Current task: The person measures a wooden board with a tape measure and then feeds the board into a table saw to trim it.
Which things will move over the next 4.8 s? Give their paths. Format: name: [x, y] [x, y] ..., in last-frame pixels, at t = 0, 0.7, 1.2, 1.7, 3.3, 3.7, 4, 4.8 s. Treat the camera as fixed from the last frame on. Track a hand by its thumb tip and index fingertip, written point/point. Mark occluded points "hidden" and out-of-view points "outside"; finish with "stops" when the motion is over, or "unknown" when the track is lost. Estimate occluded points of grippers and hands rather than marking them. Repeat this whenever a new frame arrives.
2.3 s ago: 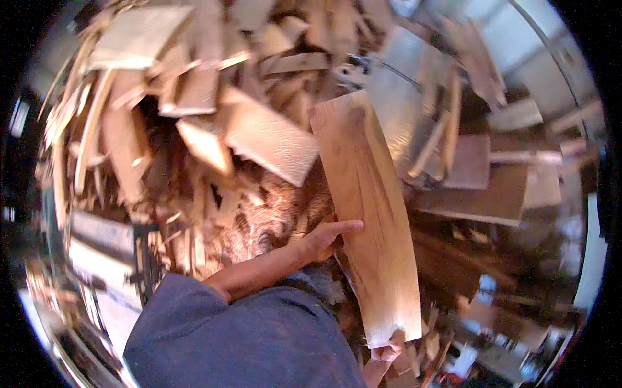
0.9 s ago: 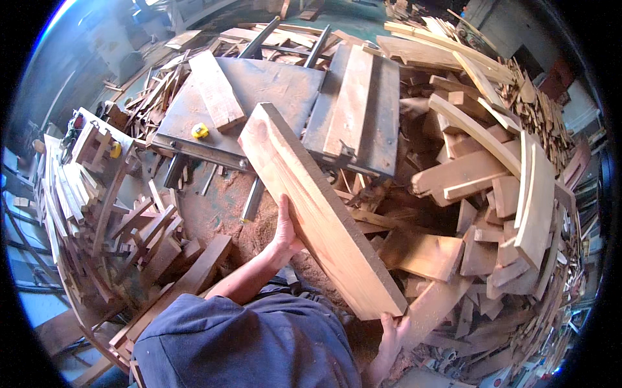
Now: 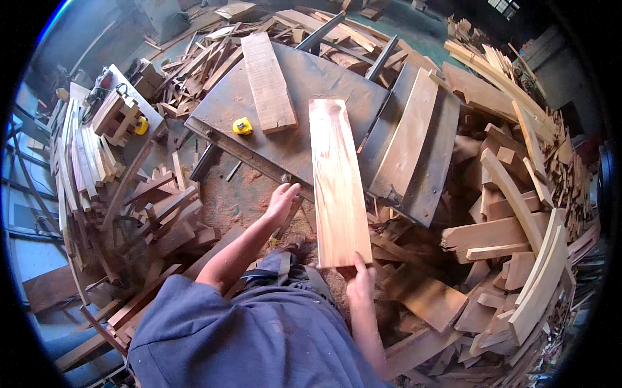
light wooden board with a knot: [339, 182] [328, 150] [317, 118] [317, 118] [316, 146] stops
yellow tape measure: [242, 126] [242, 126] [242, 126] [248, 146] [301, 235] [291, 251] [291, 250] [291, 243]
metal sliding saw table: [287, 121] [294, 103] [285, 133] stops
left hand: [300, 185]/[301, 191] [279, 166]/[279, 150] [269, 165]/[270, 151] [257, 136]/[259, 146] [292, 192]/[295, 189] [290, 189]/[292, 186] [291, 188]/[293, 186] [288, 184]/[284, 176]
right hand: [357, 256]/[359, 252] [340, 239]/[341, 239] [331, 210]/[331, 215] [275, 177]/[290, 172] [296, 233]/[306, 234] [285, 248]/[296, 249] [285, 248]/[297, 248] [291, 245]/[300, 239]

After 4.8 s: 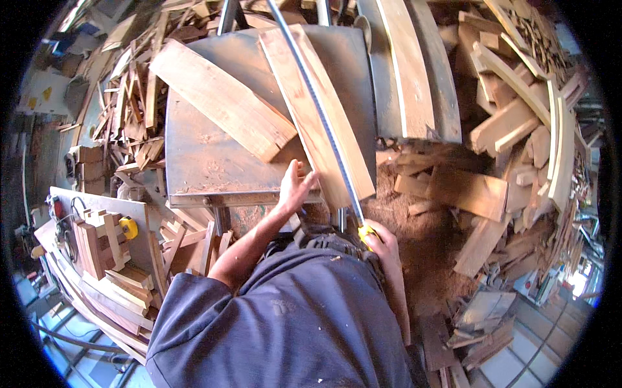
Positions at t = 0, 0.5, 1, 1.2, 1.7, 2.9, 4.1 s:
light wooden board with a knot: [319, 114] [319, 113] [319, 113] [319, 113] [319, 111] [336, 97] [350, 125]
rough-sawn plank with a cracked end: [223, 100] [216, 94] [216, 101] [212, 102] [213, 114] stops
yellow tape measure: [367, 235] [371, 240] [376, 231] [369, 218] [297, 184] [202, 177] [202, 177]
left hand: [318, 174]/[305, 165] [292, 140]/[293, 121] [273, 166]/[276, 145] [271, 174]/[270, 154] [301, 171]/[299, 161] [318, 145]/[311, 141] [349, 122]/[339, 121]
right hand: [369, 237]/[368, 223] [370, 245]/[374, 218] [373, 230]/[374, 215] [367, 217]/[366, 202] [337, 188]/[349, 159] [360, 183]/[363, 151] [381, 206]/[380, 197]

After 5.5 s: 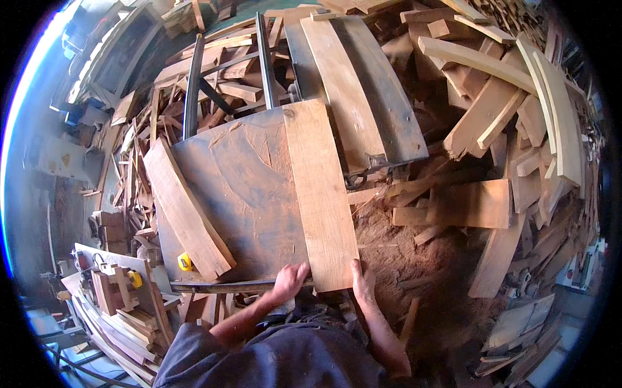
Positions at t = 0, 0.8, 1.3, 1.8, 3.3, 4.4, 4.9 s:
light wooden board with a knot: [322, 194] [320, 195] [327, 192] [322, 182] [320, 181] [334, 176] [336, 175]
left hand: [309, 267]/[307, 269] [314, 199]/[302, 194] [324, 194]/[310, 188] [316, 182]/[303, 185] [309, 176]/[299, 184] [325, 174]/[313, 170] [326, 174]/[315, 171]
right hand: [354, 261]/[355, 262] [358, 265]/[356, 265] [369, 263]/[366, 264] [357, 255]/[357, 252] [353, 258]/[357, 256] [370, 249]/[370, 251] [371, 248]/[370, 248]

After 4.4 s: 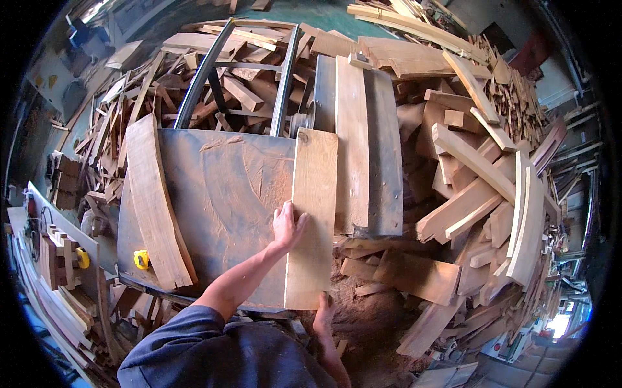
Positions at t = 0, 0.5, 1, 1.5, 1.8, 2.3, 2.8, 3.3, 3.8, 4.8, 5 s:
light wooden board with a knot: [313, 219] [314, 219] [313, 215] [315, 212] [316, 210] [316, 205] [317, 200] [317, 194] [317, 189] [316, 185] [316, 184]
metal sliding saw table: [219, 215] [219, 215] [219, 215] [218, 209] [221, 207] [220, 203] [221, 198] [221, 192] [222, 188] stops
left hand: [307, 216]/[297, 208] [308, 216]/[297, 209] [308, 212]/[298, 206] [309, 209]/[298, 202] [310, 207]/[298, 201] [310, 201]/[299, 196] [311, 196]/[300, 191] [311, 190]/[300, 184] [312, 185]/[300, 179] [311, 178]/[300, 174] [310, 177]/[299, 174]
right hand: [325, 294]/[322, 294] [326, 292]/[322, 292] [326, 290]/[324, 290] [328, 287]/[324, 288] [328, 286]/[325, 287] [330, 280]/[325, 283] [331, 275]/[327, 279] [331, 267]/[329, 271] [331, 263]/[329, 265] [323, 267]/[326, 240] [323, 266]/[325, 239]

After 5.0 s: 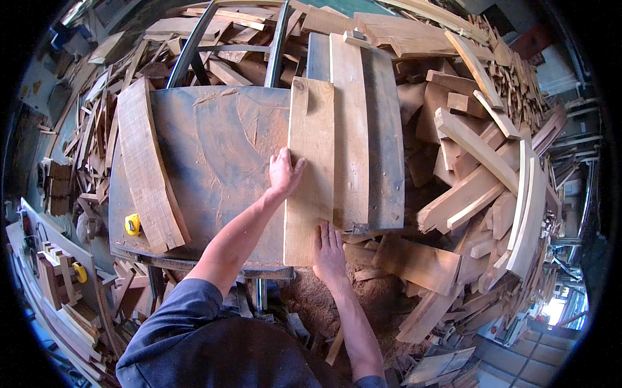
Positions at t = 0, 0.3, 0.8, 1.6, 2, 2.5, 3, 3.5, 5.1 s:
light wooden board with a knot: [311, 170] [311, 167] [311, 166] [312, 159] [312, 155] [312, 151] [313, 146] [312, 140] [310, 127]
metal sliding saw table: [211, 175] [211, 172] [209, 171] [211, 165] [210, 161] [210, 156] [212, 152] [212, 147] [213, 137]
left hand: [304, 162]/[292, 159] [305, 161]/[292, 156] [303, 157]/[292, 153] [298, 174]/[295, 166] [299, 170]/[294, 164] [299, 163]/[293, 158] [299, 157]/[294, 153] [299, 150]/[293, 147] [290, 213]/[283, 199]
right hand: [321, 255]/[323, 228] [322, 253]/[322, 225] [321, 249]/[322, 224] [325, 236]/[324, 218] [324, 242]/[325, 214] [326, 228]/[325, 207] [326, 225]/[325, 201] [326, 221]/[324, 194] [324, 200]/[322, 170]

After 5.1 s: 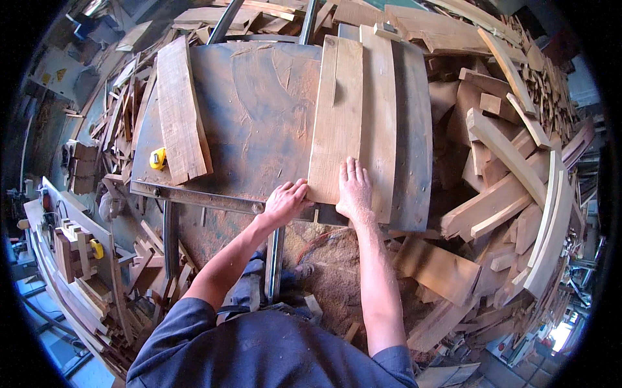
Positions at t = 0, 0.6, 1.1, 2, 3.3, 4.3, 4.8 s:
light wooden board with a knot: [337, 118] [335, 110] [336, 104] [339, 93] [340, 82] [340, 73] [339, 68]
metal sliding saw table: [238, 124] [238, 117] [239, 111] [243, 102] [246, 89] [248, 79] [248, 74]
left hand: [311, 205]/[305, 190] [309, 195]/[304, 181] [311, 186]/[306, 171] [315, 174]/[310, 158] [318, 156]/[312, 142] [318, 142]/[312, 129] [320, 135]/[313, 124]
right hand: [347, 194]/[347, 163] [346, 184]/[346, 154] [348, 179]/[348, 146] unknown

